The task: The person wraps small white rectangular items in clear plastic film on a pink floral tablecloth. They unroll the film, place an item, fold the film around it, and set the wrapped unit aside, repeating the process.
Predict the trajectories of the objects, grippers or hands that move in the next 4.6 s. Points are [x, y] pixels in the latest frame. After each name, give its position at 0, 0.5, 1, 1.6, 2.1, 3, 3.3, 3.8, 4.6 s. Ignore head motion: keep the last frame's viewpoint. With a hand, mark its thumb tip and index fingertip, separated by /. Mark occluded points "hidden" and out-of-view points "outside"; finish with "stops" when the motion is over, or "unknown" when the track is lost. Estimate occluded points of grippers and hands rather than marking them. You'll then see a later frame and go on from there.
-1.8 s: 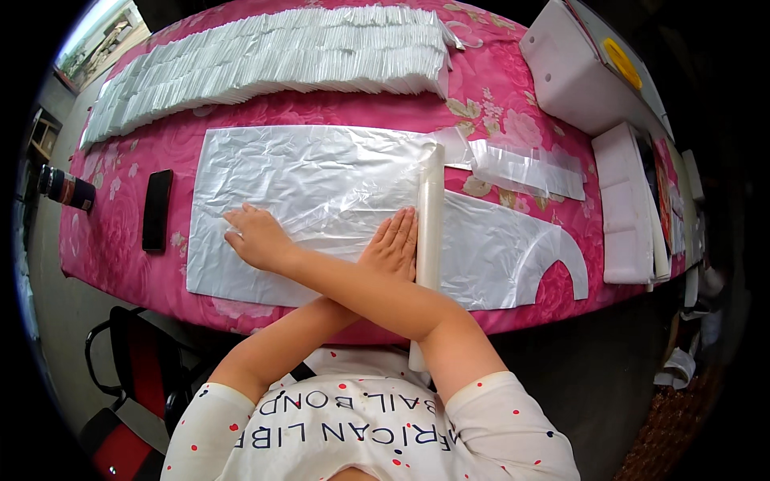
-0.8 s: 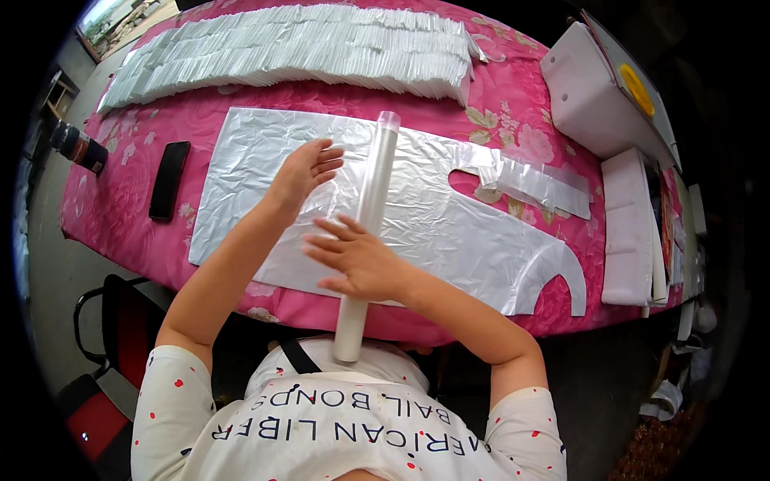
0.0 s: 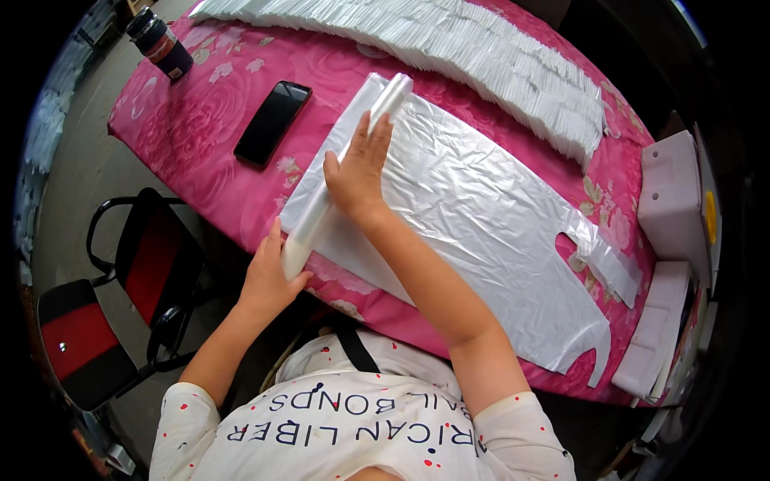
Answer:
white rolling tube: [340, 174] [438, 221] [417, 295] [400, 309] [464, 324] [482, 292] [575, 262] [505, 283] [536, 217]
thin translucent plastic apron: [350, 159] [456, 199] [459, 268] [489, 264] [506, 257] [486, 237] [482, 247] [477, 242] [472, 277]
left hand: [312, 275]/[284, 224] [371, 286]/[385, 274] [373, 322]/[379, 338] [360, 341]/[363, 342] [388, 322]/[397, 293] [430, 362]/[455, 316] [427, 357]/[461, 318] [425, 353]/[456, 323] [421, 344]/[454, 328]
right hand: [329, 152]/[368, 113] [451, 175]/[456, 157] [544, 211]/[537, 207] [563, 226]/[558, 229] [580, 221]/[575, 222] [475, 297]/[484, 273] [569, 270]/[580, 259] [498, 291]/[507, 268] [470, 313]/[465, 290]

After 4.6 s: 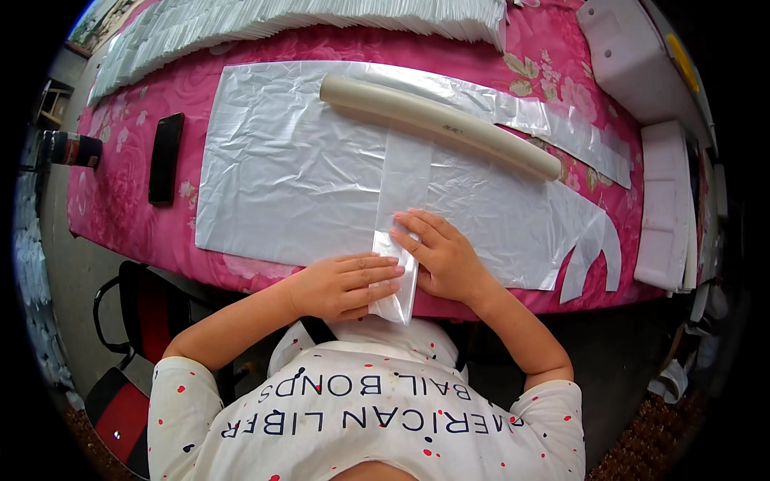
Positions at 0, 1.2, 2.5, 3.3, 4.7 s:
thin translucent plastic apron: [401, 216] [405, 178] [400, 196] [386, 191] [532, 58]
left hand: [371, 308]/[398, 280] [390, 223]/[401, 183] [389, 217]/[388, 163] [363, 252]/[351, 207] [338, 284]/[341, 258]
right hand: [419, 256]/[398, 234] [423, 214]/[413, 178] [414, 203]/[419, 215] [376, 203]/[384, 160] [500, 90]/[511, 72]

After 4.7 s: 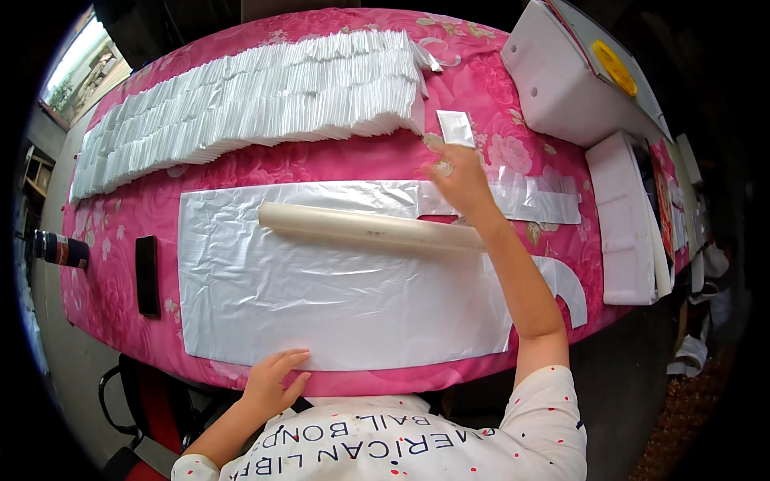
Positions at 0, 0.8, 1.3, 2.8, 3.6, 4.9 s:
white rolling tube: [375, 228] [369, 303] [394, 314] [405, 321] [394, 318] [404, 320]
thin translucent plastic apron: [355, 277] [387, 279] [413, 277] [363, 279] [340, 274] [344, 267]
left hand: [308, 378]/[307, 357] [391, 349]/[381, 292] [410, 364]/[414, 317] [418, 363]/[425, 321] [208, 301]/[205, 284] [387, 325]/[386, 282]
right hand: [428, 174]/[437, 151] [548, 290]/[559, 267] [427, 326]/[442, 290] [561, 289]/[565, 288] [396, 393]/[422, 383] [515, 165]/[505, 157]

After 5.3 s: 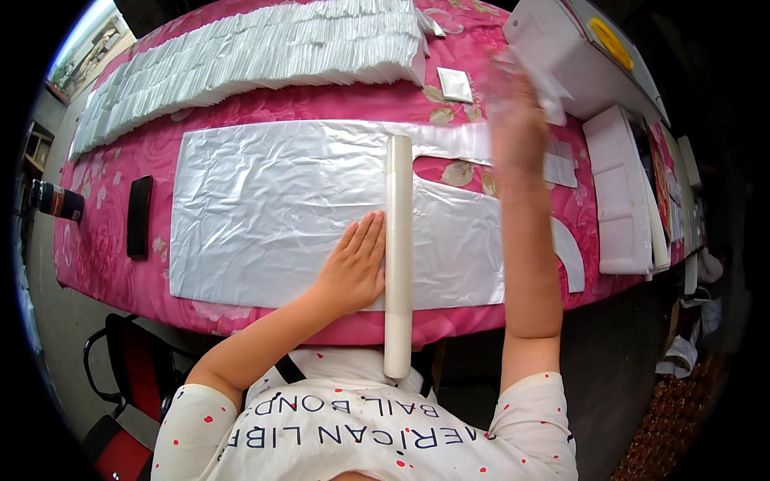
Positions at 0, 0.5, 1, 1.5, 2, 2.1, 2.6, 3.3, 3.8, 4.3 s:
white rolling tube: [398, 256] [398, 256] [398, 256] [398, 256] [398, 256] [398, 256] [390, 258] [207, 251] [192, 247] [275, 252]
thin translucent plastic apron: [331, 210] [310, 205] [286, 209] [287, 214] [295, 216] [300, 213] [290, 219] [215, 231] [199, 214] [292, 218]
left hand: [382, 268]/[384, 224] [392, 266]/[393, 222] [306, 265]/[301, 234] [274, 247]/[263, 213] [272, 250]/[258, 216] [271, 250]/[258, 216] [219, 248]/[211, 224] [198, 305]/[189, 283] [212, 327]/[207, 298] [265, 313]/[272, 299]
right hand: [514, 80]/[490, 70] [191, 252]/[189, 199] [273, 230]/[279, 165] [301, 199]/[311, 170] [507, 133]/[502, 132] [566, 158]/[566, 158] [398, 295]/[392, 241] [230, 249]/[216, 218] [182, 223]/[200, 174] [258, 219]/[282, 199]

